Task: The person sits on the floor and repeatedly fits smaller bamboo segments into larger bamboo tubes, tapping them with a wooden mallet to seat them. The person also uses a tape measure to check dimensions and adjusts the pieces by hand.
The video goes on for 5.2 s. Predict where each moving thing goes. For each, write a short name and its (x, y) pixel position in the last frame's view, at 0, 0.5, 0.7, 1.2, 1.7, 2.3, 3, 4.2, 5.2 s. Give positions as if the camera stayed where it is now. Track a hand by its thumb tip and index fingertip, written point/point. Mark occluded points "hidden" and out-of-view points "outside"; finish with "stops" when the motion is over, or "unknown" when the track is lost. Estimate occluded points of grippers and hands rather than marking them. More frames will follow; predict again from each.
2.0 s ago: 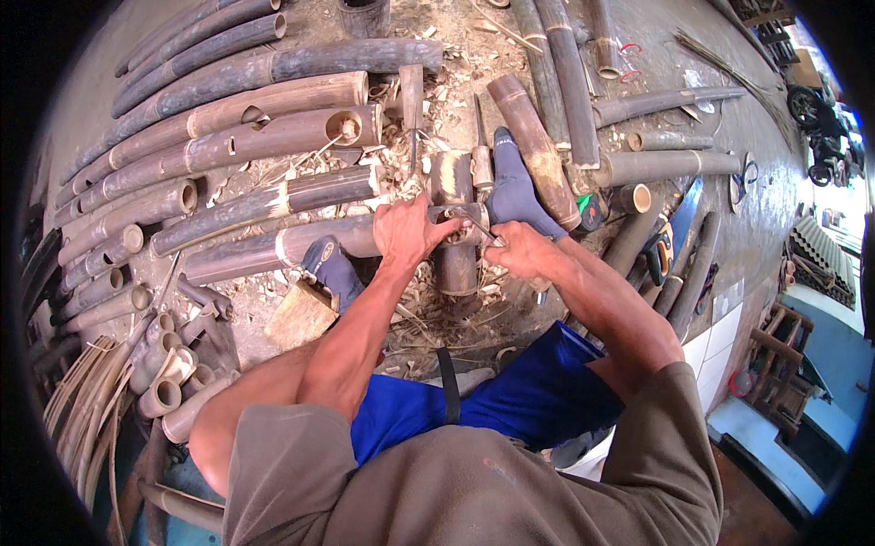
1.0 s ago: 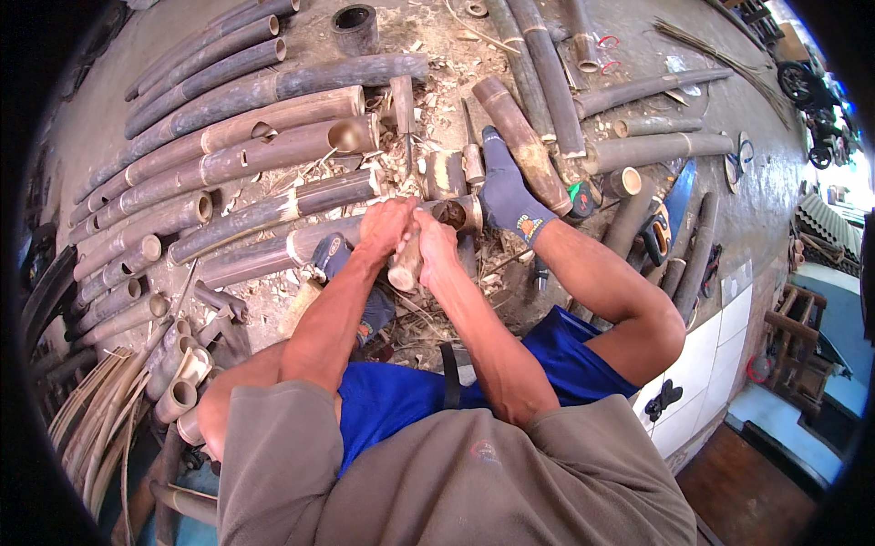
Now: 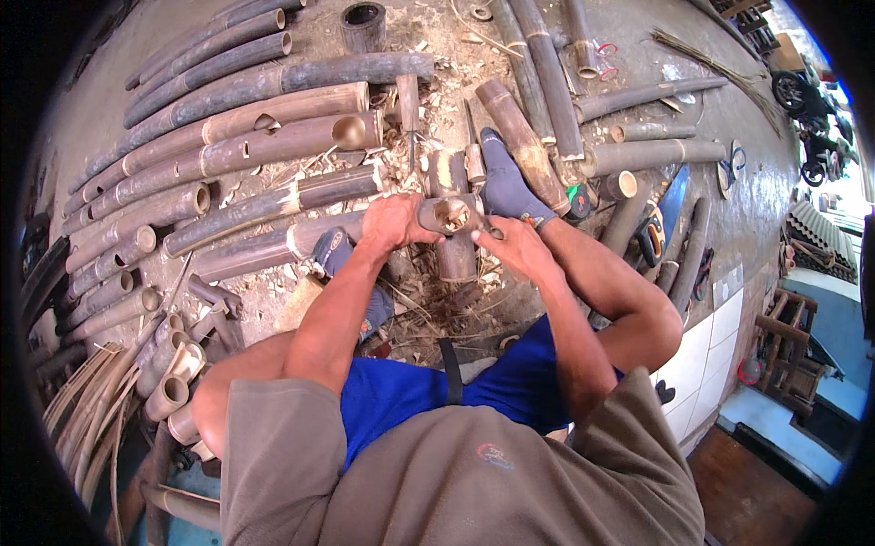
carving knife with a thick wooden handle: (503, 240) (454, 279) (450, 280) (427, 263) (469, 273) (479, 269) (485, 300) (448, 308) (448, 308)
chisel with a round wooden handle: (473, 153) (473, 153) (473, 153) (473, 153) (473, 153) (473, 153) (473, 153) (473, 153) (384, 47)
left hand: (439, 244)/(413, 208) (445, 232)/(426, 196) (444, 228)/(425, 196) (449, 215)/(422, 201) (454, 228)/(428, 197) (464, 231)/(428, 200) (436, 244)/(427, 197) (440, 248)/(430, 202) (394, 55)/(375, 42)
right hand: (476, 232)/(490, 228) (452, 241)/(443, 258) (449, 240)/(440, 259) (448, 229)/(429, 239) (465, 235)/(451, 253) (465, 232)/(460, 261) (468, 289)/(475, 285) (472, 179)/(487, 166) (530, 156)/(544, 143)

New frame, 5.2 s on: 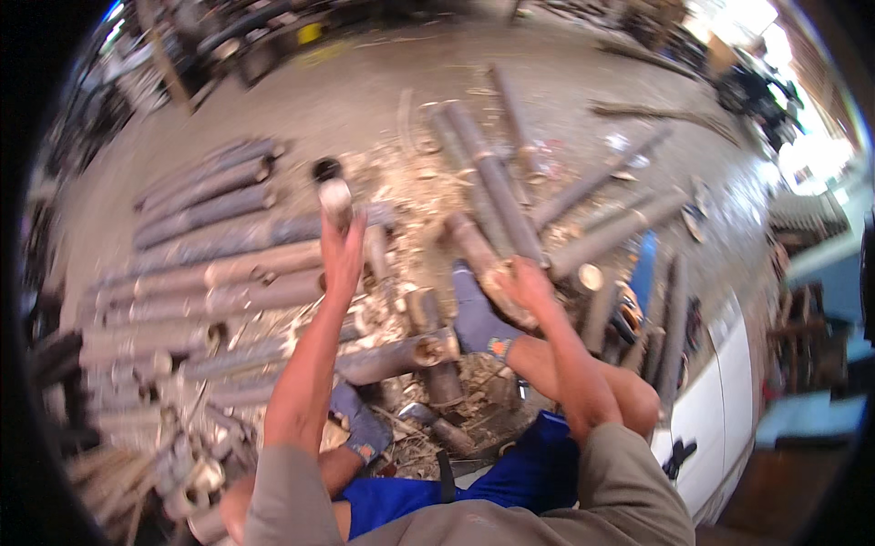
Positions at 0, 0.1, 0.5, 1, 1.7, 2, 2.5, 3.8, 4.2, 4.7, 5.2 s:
chisel with a round wooden handle: (338, 209) (278, 190) (286, 167) (267, 202) (405, 302) (410, 308) (410, 308) (412, 312) (414, 317) (424, 323) (423, 303)
thick bamboo mallet with a frayed patch: (489, 268) (480, 268) (485, 264) (487, 248) (506, 290) (491, 275) (458, 239) (455, 278) (410, 302) (416, 299) (470, 298)
left hand: (345, 221)/(328, 208) (294, 180)/(290, 181) (292, 158)/(279, 160) (245, 201)/(263, 196) (415, 290)/(411, 297) (419, 294)/(418, 299) (420, 296)/(418, 302) (421, 307)/(416, 305) (427, 310)/(419, 307) (438, 330)/(429, 320) (431, 303)/(422, 299)
right hand: (483, 280)/(496, 263) (499, 299)/(516, 269) (497, 311)/(519, 292) (498, 292)/(520, 272) (502, 358)/(516, 315) (492, 339)/(512, 288) (460, 279)/(472, 223) (464, 328)/(481, 261) (450, 327)/(449, 272) (453, 361)/(455, 289) (481, 347)/(497, 292)

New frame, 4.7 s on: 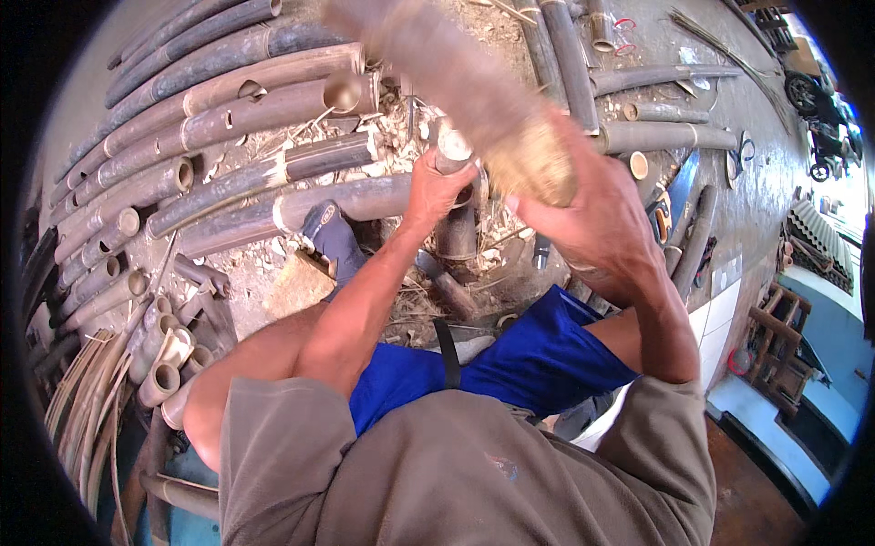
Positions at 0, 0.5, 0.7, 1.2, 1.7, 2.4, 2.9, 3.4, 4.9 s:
chisel with a round wooden handle: (451, 158) (457, 134) (456, 137) (450, 129) (459, 149) (455, 200) (458, 147) (458, 146) (472, 203)
thick bamboo mallet with a frayed patch: (492, 116) (553, 139) (551, 131) (571, 90) (484, 122) (495, 193) (567, 186) (558, 159) (515, 193)
left hand: (477, 168)/(466, 155) (481, 133)/(468, 127) (488, 132)/(475, 127) (481, 123)/(466, 129) (487, 147)/(474, 139) (503, 190)/(500, 169) (489, 151)/(479, 144) (488, 150)/(475, 144) (494, 209)/(490, 180)
right hand: (518, 209)/(538, 122) (549, 202)/(576, 144) (554, 195)/(578, 138) (562, 141)/(576, 74) (534, 164)/(535, 99) (528, 267)/(549, 191) (562, 260)/(591, 200) (559, 239)/(592, 176) (519, 284)/(553, 207)

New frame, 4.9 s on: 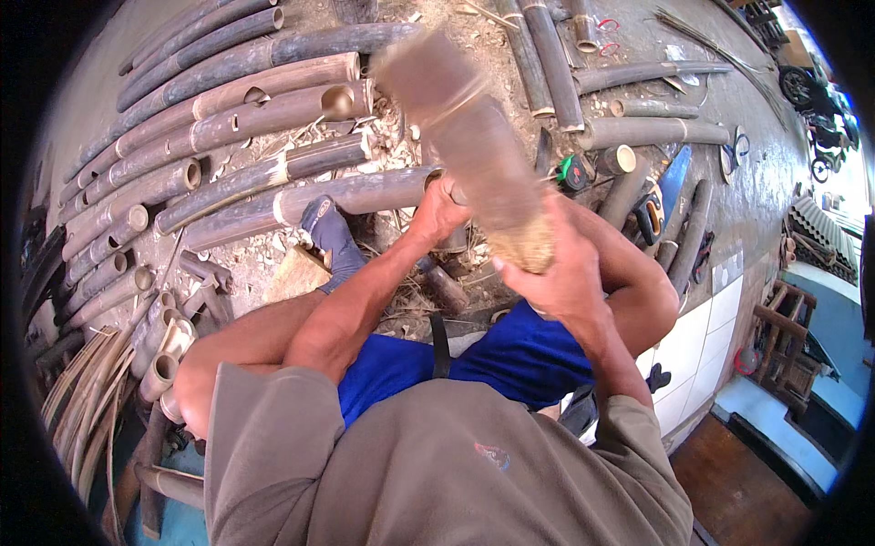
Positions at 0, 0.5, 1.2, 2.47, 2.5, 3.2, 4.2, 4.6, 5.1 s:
chisel with a round wooden handle: (458, 195) (443, 127) (425, 137) (429, 147) (418, 145) hidden (451, 163) (432, 150) (410, 183)
thick bamboo mallet with a frayed patch: (489, 175) (543, 185) (529, 136) (509, 191) (518, 192) (474, 214) (512, 217) (506, 222) (522, 239)
left hand: (479, 199)/(475, 173) (463, 136)/(447, 124) (452, 139)/(444, 142) (460, 159)/(452, 149) (455, 155)/(446, 147) (478, 196)/(483, 177) (490, 173)/(480, 164) (460, 149)/(449, 143) (413, 199)/(402, 161)
right hand: (498, 262)/(527, 186) (532, 250)/(567, 201) (524, 206)/(560, 148) (506, 271)/(541, 214) (509, 269)/(545, 213) (479, 281)/(511, 228) (500, 278)/(527, 237) (494, 280)/(516, 242) (504, 290)/(524, 258)

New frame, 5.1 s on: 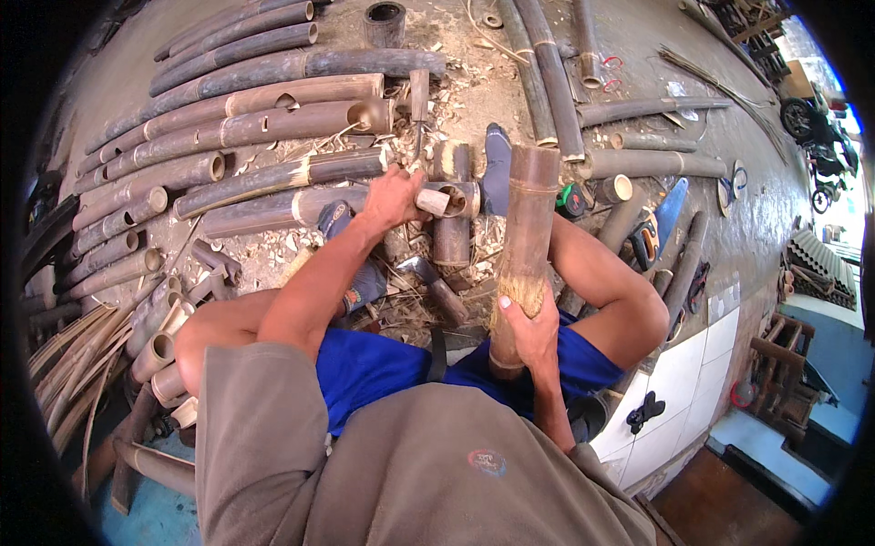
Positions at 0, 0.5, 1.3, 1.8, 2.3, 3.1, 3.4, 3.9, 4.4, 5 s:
chisel with a round wooden handle: (425, 199) (432, 145) (500, 228) (495, 232) (488, 215) (473, 166) (469, 153) (478, 181) (497, 223) (494, 217)
thick bamboo mallet with a frayed patch: (525, 254) (545, 237) (547, 245) (541, 253) (572, 219) (512, 148) (513, 126) (561, 187) (563, 239) (551, 236)
left hand: (426, 214)/(419, 178) (457, 162)/(436, 146) (512, 238)/(508, 218) (503, 245)/(505, 218) (507, 225)/(497, 206) (495, 174)/(493, 158) (491, 168)/(487, 158) (500, 198)/(495, 179) (506, 231)/(505, 202) (499, 227)/(496, 200)
right hand: (505, 299)/(525, 272) (521, 283)/(542, 256) (518, 306)/(550, 272) (499, 302)/(540, 274) (523, 283)/(572, 250) (522, 198)/(556, 150) (518, 180)/(554, 135) (541, 236)/(569, 204) (542, 284)/(561, 257) (528, 285)/(552, 255)

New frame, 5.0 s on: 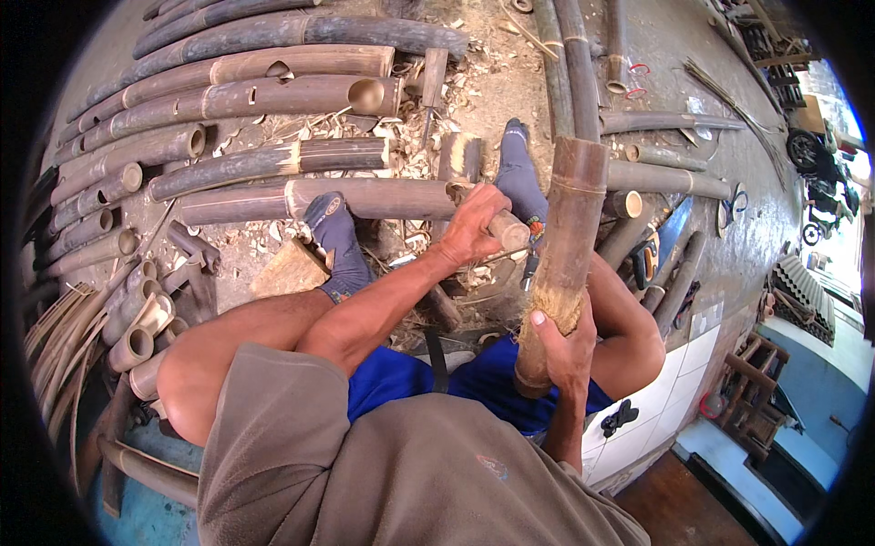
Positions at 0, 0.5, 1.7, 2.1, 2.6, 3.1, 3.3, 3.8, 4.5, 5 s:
chisel with a round wooden handle: (502, 227) (499, 228) (467, 164) (464, 142) (528, 216) (517, 212) (510, 215) (488, 162) (452, 145) (446, 117)
thick bamboo mallet with a frayed patch: (565, 262) (555, 254) (513, 151) (547, 104) (595, 186) (596, 233) (555, 230) (532, 152) (537, 126) (572, 158)
left hand: (506, 237)/(507, 208) (503, 234)/(504, 208) (494, 171)/(489, 152) (488, 154)/(482, 140) (533, 223)/(524, 199) (531, 230)/(517, 204) (525, 233)/(513, 207) (507, 177)/(504, 158) (479, 156)/(469, 152) (467, 139)/(444, 99)
right hand: (536, 313)/(561, 280) (516, 308)/(558, 277) (526, 220)/(565, 171) (538, 158)/(573, 124) (579, 238)/(603, 205) (570, 283)/(598, 250) (552, 277)/(583, 245) (545, 208)/(579, 159) (528, 192)/(561, 143) (573, 198)/(600, 164)

